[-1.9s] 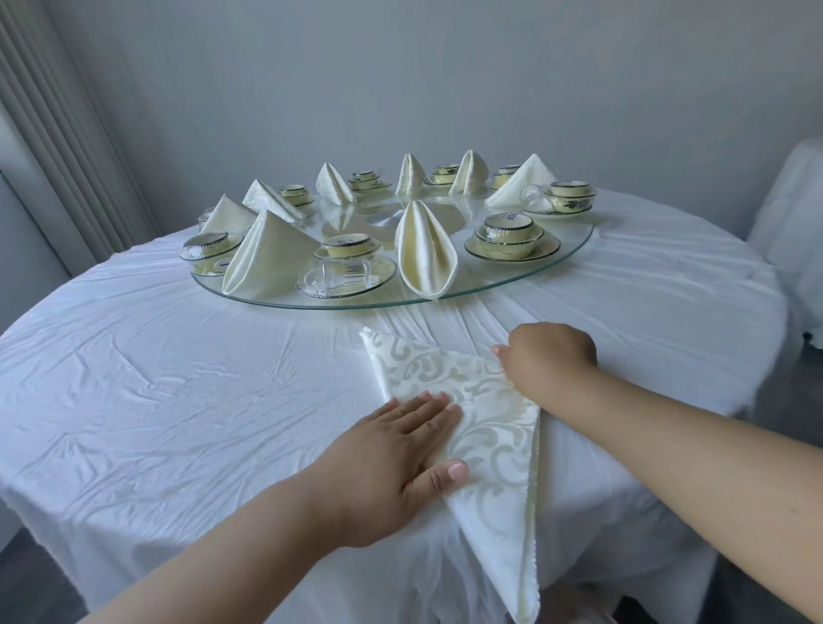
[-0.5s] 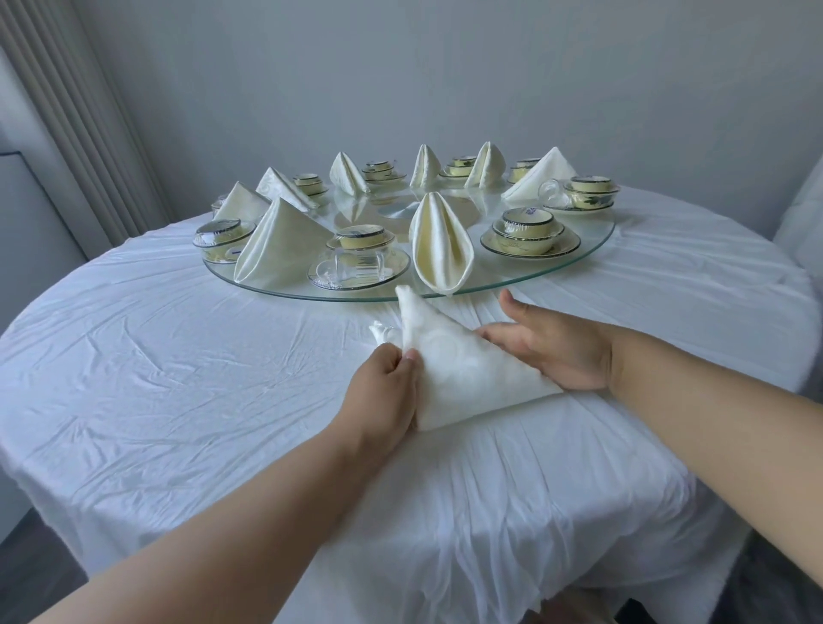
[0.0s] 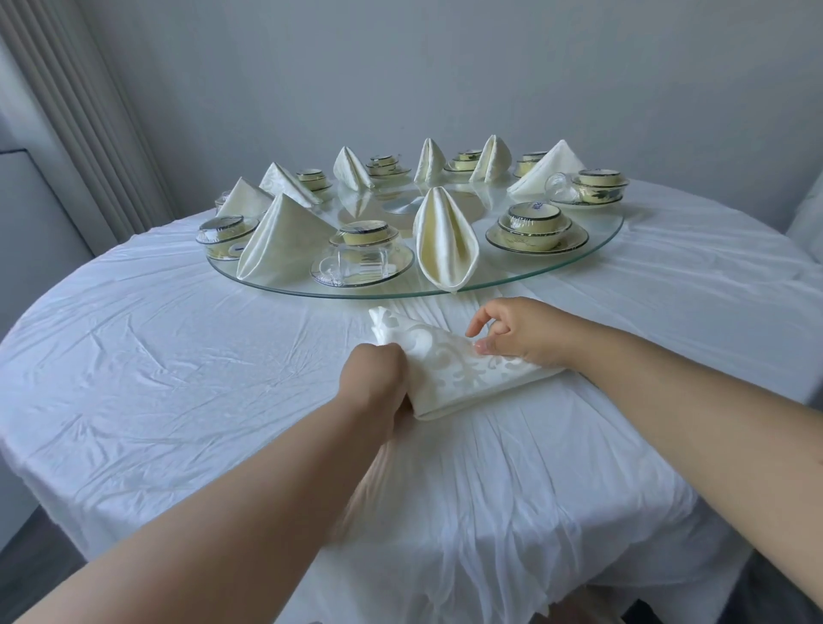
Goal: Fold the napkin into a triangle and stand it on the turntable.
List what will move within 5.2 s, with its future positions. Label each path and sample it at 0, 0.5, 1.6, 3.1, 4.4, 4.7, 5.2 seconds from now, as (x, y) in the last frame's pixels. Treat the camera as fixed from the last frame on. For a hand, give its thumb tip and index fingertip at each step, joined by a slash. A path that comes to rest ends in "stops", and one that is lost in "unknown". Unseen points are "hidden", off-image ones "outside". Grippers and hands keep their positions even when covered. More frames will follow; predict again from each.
white patterned cloth napkin: (454, 368) (446, 368) (447, 369) (461, 373) (442, 354) (430, 346) (471, 330)
left hand: (400, 363)/(412, 359) (382, 346)/(381, 346) (457, 376)/(426, 335) (445, 364)/(440, 326) (404, 348)/(403, 319) (390, 368)/(424, 328) (409, 302)/(414, 302)
right hand: (471, 347)/(471, 337) (467, 350)/(476, 350) (481, 381)/(459, 348) (512, 400)/(486, 345) (406, 410)/(419, 397) (413, 328)/(430, 336) (476, 308)/(519, 319)

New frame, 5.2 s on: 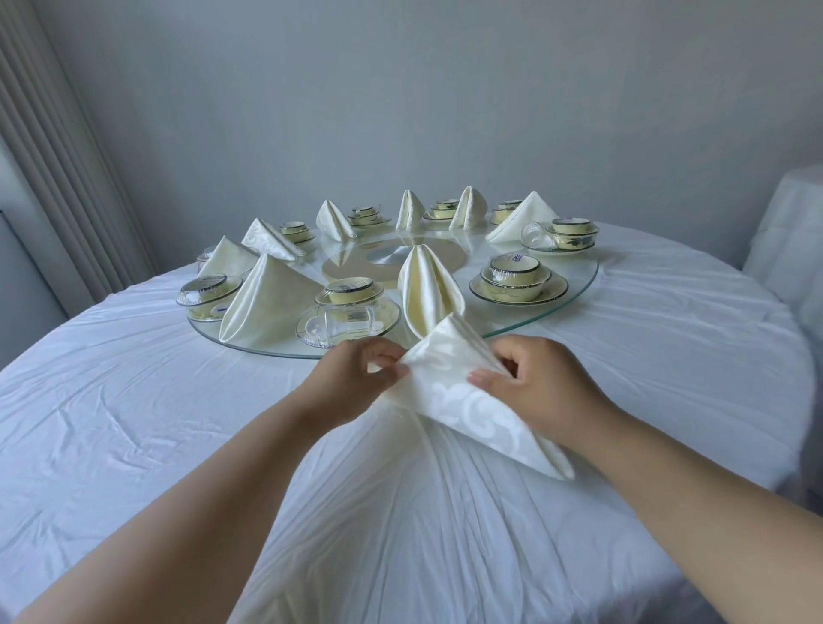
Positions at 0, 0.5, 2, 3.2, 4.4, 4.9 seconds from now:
white patterned cloth napkin: (463, 392) (509, 371) (513, 322) (416, 289) (421, 276) (427, 277)
left hand: (399, 364)/(404, 364) (409, 362)/(400, 341) (384, 326)/(384, 335) (395, 322)/(419, 340) (423, 279)/(428, 317) (420, 279)/(422, 308)
right hand: (468, 372)/(512, 383) (510, 347)/(557, 363) (516, 300)/(559, 320) (414, 282)/(433, 277) (434, 279)/(437, 302) (440, 283)/(447, 312)

